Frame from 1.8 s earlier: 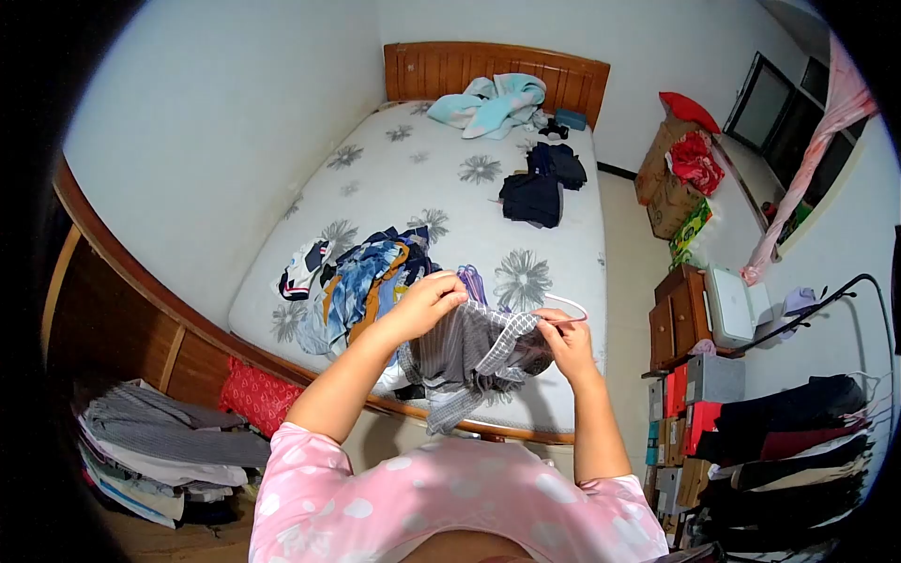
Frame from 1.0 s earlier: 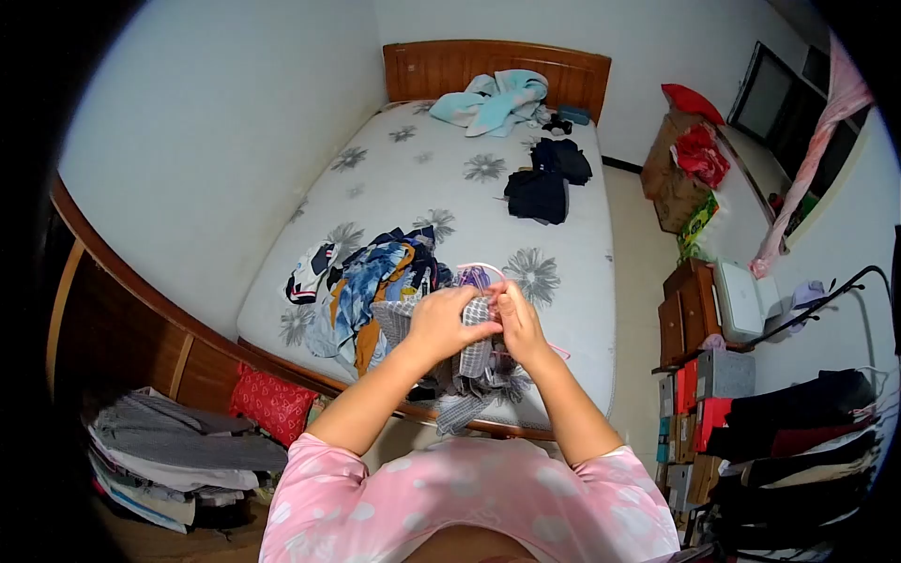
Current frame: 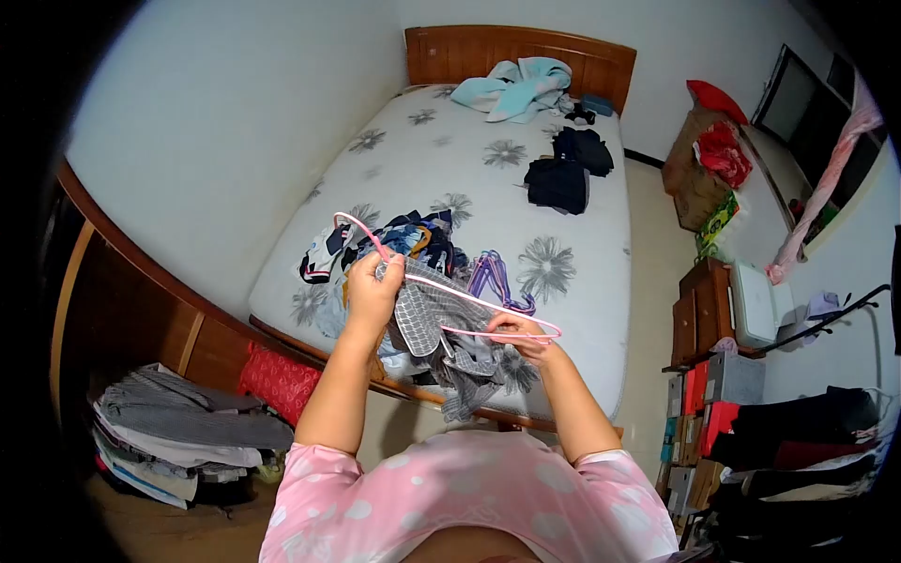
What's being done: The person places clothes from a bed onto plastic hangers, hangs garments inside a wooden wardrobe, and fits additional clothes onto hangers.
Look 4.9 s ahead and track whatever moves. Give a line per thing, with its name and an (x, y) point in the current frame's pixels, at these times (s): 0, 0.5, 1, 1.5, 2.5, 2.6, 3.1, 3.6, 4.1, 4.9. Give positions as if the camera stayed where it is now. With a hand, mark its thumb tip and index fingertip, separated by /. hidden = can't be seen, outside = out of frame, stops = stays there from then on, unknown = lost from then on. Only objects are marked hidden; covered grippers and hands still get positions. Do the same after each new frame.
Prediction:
gray checked shirt: (450, 338) (441, 347) (437, 338) (421, 347) (400, 357) (408, 352) (422, 361) (429, 361) (477, 362) (629, 345)
pink plastic hanger: (408, 281) (400, 286) (391, 288) (402, 300) (414, 291) (439, 271) (455, 273) (473, 263) (586, 232) (700, 281)
left hand: (399, 259)/(395, 267) (393, 263)/(390, 274) (377, 274)/(368, 280) (391, 292)/(381, 292) (391, 303)/(379, 281) (373, 298)/(365, 278) (383, 297)/(375, 276) (391, 293)/(384, 283) (434, 284)/(423, 254) (575, 353)/(577, 360)
right hand: (492, 334)/(490, 330) (476, 346)/(471, 341) (532, 313)/(519, 286) (514, 316)/(501, 275) (480, 306)/(485, 299) (504, 293)/(507, 286) (524, 295)/(523, 279) (543, 293)/(545, 267) (658, 296)/(658, 287) (720, 338)/(717, 333)

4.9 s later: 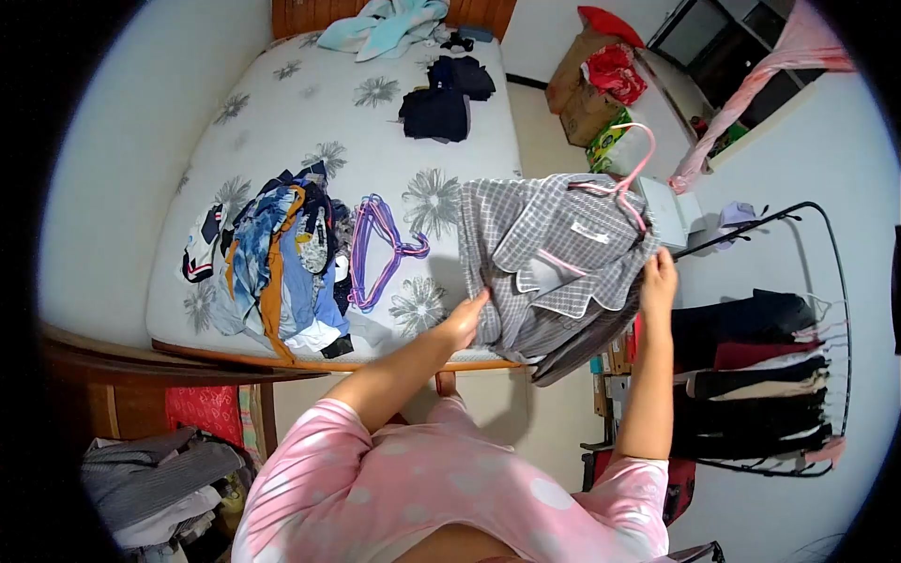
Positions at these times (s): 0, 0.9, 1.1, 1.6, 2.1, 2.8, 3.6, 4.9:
gray checked shirt: (549, 274) (486, 293) (484, 291) (494, 284) stops
pink plastic hanger: (615, 197) (487, 243) (486, 246) (489, 233) stops
purple plastic hanger: hidden hidden hidden (383, 240) (380, 240) (365, 235) (349, 228) (422, 212)
blue denim shorts: (259, 236) (259, 236) (259, 236) (259, 236) (259, 236) (259, 236) (262, 233) (380, 255)
left hand: (487, 290)/(489, 296) (455, 333)/(446, 335) (446, 320)/(436, 315) (402, 286)/(399, 283) (361, 284)/(362, 283) (305, 228)/(293, 242) (276, 249)/(274, 247) (337, 205)/(343, 193)
right hand: (648, 254)/(643, 249) (517, 246)/(518, 248) (516, 253)/(517, 248) (460, 240)/(460, 238) (421, 246)/(427, 244) (400, 213)/(397, 211) (362, 228)/(358, 230) (433, 234)/(429, 227)

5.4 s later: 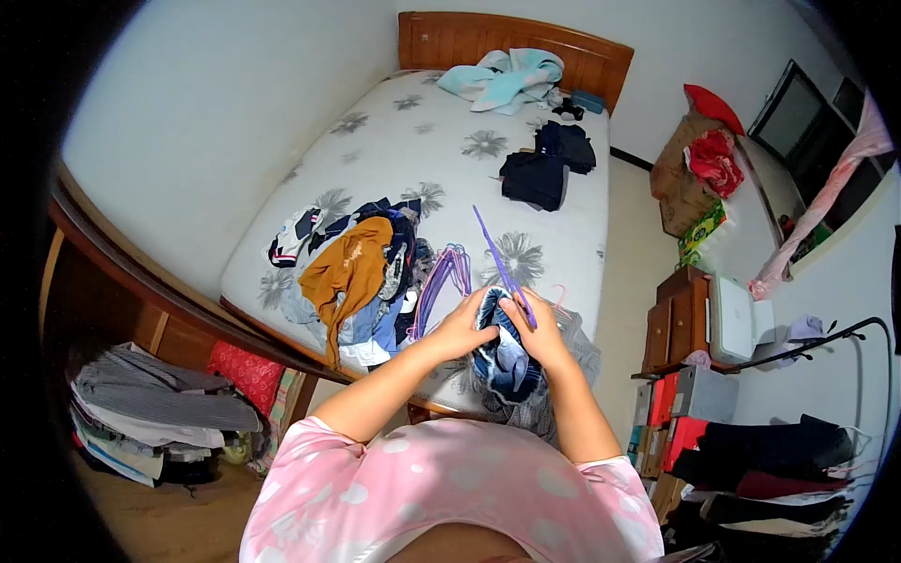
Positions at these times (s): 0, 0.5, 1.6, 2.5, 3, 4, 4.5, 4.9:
purple plastic hanger: (507, 279) (557, 298) (522, 252) (569, 288) (542, 324) (534, 331) (560, 313) (539, 285)
blue denim shorts: (507, 352) (507, 331) (501, 333) (476, 312) (465, 308) (511, 331) (505, 345) (514, 323)
left hand: (495, 330)/(492, 289) (493, 255)/(502, 251) (498, 284)/(500, 257) (463, 253)/(472, 266) (459, 245)/(464, 262) (511, 315)/(500, 298) (544, 322)/(533, 307) (522, 286)/(522, 273)
right hand: (507, 300)/(515, 307) (536, 326)/(549, 309) (524, 277)/(524, 270) (590, 302)/(592, 284) (570, 343)/(564, 330) (557, 330)/(550, 323) (572, 297)/(567, 300) (558, 319)/(565, 304)

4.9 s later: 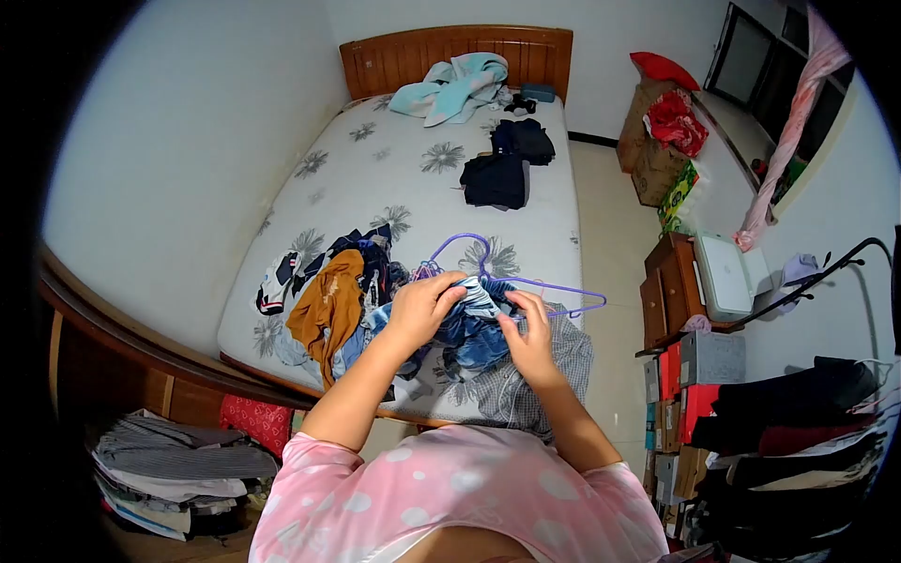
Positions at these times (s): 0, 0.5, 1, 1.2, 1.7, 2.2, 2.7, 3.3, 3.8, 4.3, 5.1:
purple plastic hanger: (487, 284) (421, 234) (428, 263) (448, 275) (422, 257) (434, 265) (449, 278) (477, 257) (509, 255) (440, 333) (572, 367)
blue denim shorts: (470, 327) (454, 305) (481, 306) (479, 313) (480, 299) (477, 303) (457, 315) (449, 302) (444, 322) (416, 382) (539, 424)
left hand: (461, 290)/(460, 277) (404, 248)/(408, 238) (403, 262)/(404, 258) (426, 274)/(426, 267) (396, 258)/(397, 251) (410, 262)/(410, 257) (425, 277)/(426, 268) (348, 257)/(357, 256) (351, 313)/(350, 309) (348, 338)/(346, 330) (466, 431)/(471, 421)
right hand: (507, 314)/(510, 299) (496, 342)/(501, 327) (588, 298)/(584, 299) (578, 299)/(574, 302) (594, 283)/(591, 287) (554, 279)/(563, 257) (509, 300)/(514, 285) (536, 285)/(540, 272) (554, 304)/(561, 294) (488, 396)/(504, 373) (619, 428)/(628, 434)

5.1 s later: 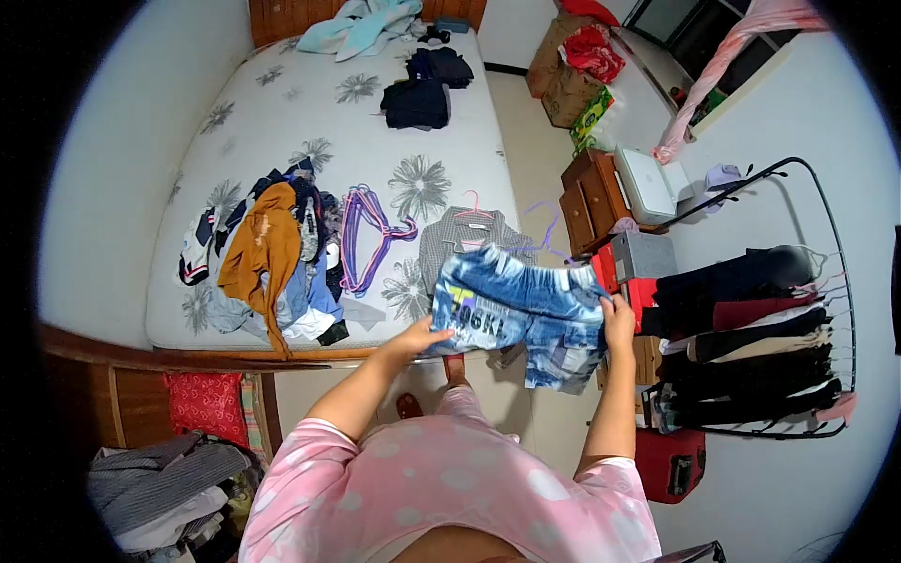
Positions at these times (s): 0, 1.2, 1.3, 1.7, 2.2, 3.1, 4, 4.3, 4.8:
purple plastic hanger: (542, 252) (477, 233) (478, 227) (474, 219) (474, 219) hidden hidden hidden hidden
blue denim shorts: (521, 312) (474, 285) (471, 282) (490, 269) stops
pale pink plastic hanger: hidden hidden hidden (365, 224) (365, 227) (359, 207) (350, 202) (374, 226) (321, 211)
mustard yellow top: (263, 253) (263, 253) (263, 253) (263, 253) (263, 253) (263, 253) (259, 247) (260, 245) (278, 243)
left hand: (454, 333)/(451, 325) (416, 296)/(409, 290) (408, 292)/(399, 286) (373, 275)/(372, 272) (330, 278)/(333, 276) (296, 232)/(296, 241) (302, 223)/(301, 222) (286, 234)/(284, 229) (295, 241)/(291, 222)
right hand: (603, 299)/(610, 305) (520, 240)/(528, 230) (514, 234)/(521, 222) (464, 230)/(466, 220) (398, 238)/(403, 235) (401, 190)/(402, 189) (381, 193)/(377, 196) (409, 224)/(404, 226) (324, 204)/(322, 209)

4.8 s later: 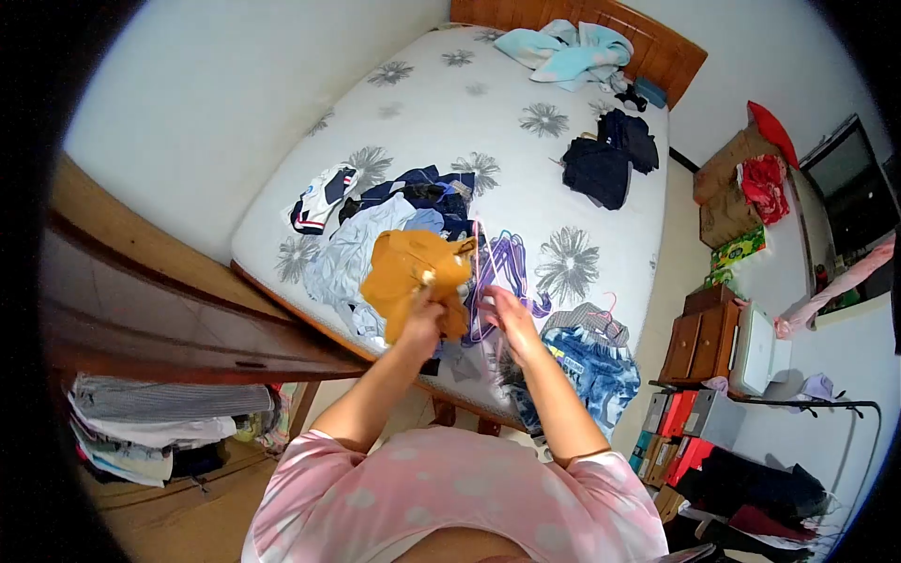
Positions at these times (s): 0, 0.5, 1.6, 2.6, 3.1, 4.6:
pale pink plastic hanger: (489, 303) (563, 319) (643, 427) (706, 421) (675, 430) (627, 435)
mustard yellow top: (418, 279) (508, 360) (574, 427) (622, 420) (578, 382) (583, 394)
left hand: (444, 310)/(447, 283) (499, 356)/(505, 346) (629, 428)/(628, 416) (650, 406)/(660, 403) (608, 346)/(620, 345) (639, 395)/(631, 388)
right hand: (494, 295)/(487, 292) (565, 357)/(569, 339) (627, 430)/(639, 415) (685, 436)/(685, 432) (688, 426)/(687, 412) (641, 430)/(636, 418)

